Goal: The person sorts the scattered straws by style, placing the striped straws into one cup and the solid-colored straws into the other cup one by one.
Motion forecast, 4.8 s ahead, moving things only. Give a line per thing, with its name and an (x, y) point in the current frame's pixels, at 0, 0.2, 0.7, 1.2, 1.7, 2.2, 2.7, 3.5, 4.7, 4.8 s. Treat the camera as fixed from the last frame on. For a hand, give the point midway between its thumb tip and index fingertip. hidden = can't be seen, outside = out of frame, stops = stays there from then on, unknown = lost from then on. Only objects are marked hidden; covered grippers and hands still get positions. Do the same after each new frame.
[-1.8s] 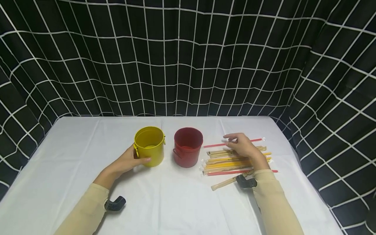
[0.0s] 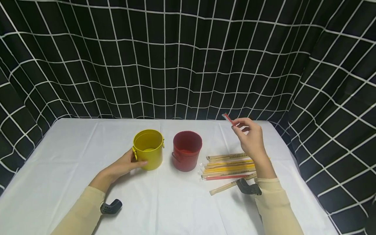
red wrapped straw: (237, 127) (240, 117) (255, 108) (229, 108) (200, 119) (182, 129) (176, 133) (168, 137) stops
right hand: (237, 124) (241, 120) (251, 111) (231, 110) (208, 118) (191, 127) (181, 133) (210, 134) (231, 157) (232, 158)

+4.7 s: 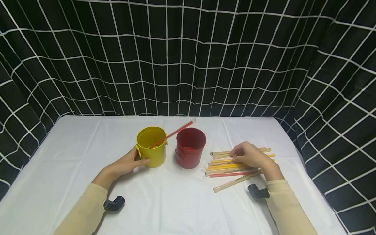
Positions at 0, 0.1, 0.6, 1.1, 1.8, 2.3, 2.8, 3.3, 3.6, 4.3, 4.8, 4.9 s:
yellow wrapped straw: (242, 159) (242, 159) (243, 159) (253, 152) (254, 125) (253, 126) (224, 124) (192, 131) (184, 130) (177, 133) stops
right hand: (235, 154) (235, 155) (237, 157) (241, 146) (255, 124) (257, 122) (233, 121) (202, 129) (193, 128) (188, 131) (195, 126) (198, 125)

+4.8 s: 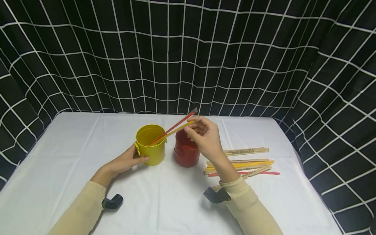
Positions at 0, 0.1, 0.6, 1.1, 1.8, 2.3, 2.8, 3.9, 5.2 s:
yellow wrapped straw: (240, 164) (240, 164) (240, 164) (240, 164) (240, 164) (240, 164) (240, 165) (241, 162) (243, 138)
right hand: (195, 125) (197, 124) (209, 119) (223, 129) (224, 144) (226, 155) (230, 160) (232, 160) (251, 129)

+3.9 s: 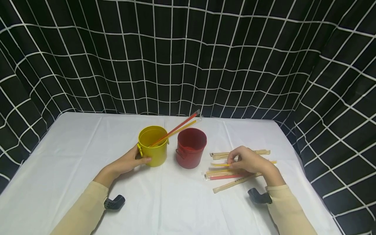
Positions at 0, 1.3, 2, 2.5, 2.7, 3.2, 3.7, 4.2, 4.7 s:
yellow wrapped straw: (243, 164) (245, 140) (226, 142) (218, 129) (209, 128) (193, 128) (185, 131) (181, 134) (177, 132)
right hand: (234, 161) (253, 131) (241, 136) (232, 124) (223, 123) (209, 123) (201, 127) (195, 132) (195, 128)

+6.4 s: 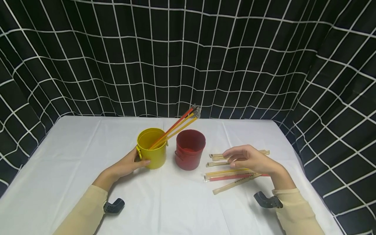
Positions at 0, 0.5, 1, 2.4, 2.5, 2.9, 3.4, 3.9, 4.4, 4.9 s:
yellow wrapped straw: (238, 170) (238, 170) (238, 170) (247, 148) (247, 142) (252, 135) (246, 139) (242, 141) (235, 133) (219, 128)
right hand: (231, 157) (234, 166) (235, 165) (244, 142) (246, 139) (251, 137) (247, 139) (245, 140) (237, 133) (223, 127)

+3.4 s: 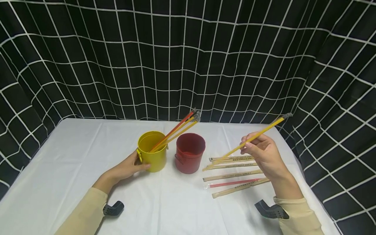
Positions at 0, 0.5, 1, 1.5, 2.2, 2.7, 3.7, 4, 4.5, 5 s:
yellow wrapped straw: (246, 143) (241, 144) (234, 137) (219, 131) (202, 133) (193, 132) (184, 136) (177, 136) (174, 136) (174, 136)
right hand: (247, 142) (244, 143) (236, 136) (223, 131) (207, 133) (201, 131) (190, 136) (188, 136) (195, 133) (205, 128)

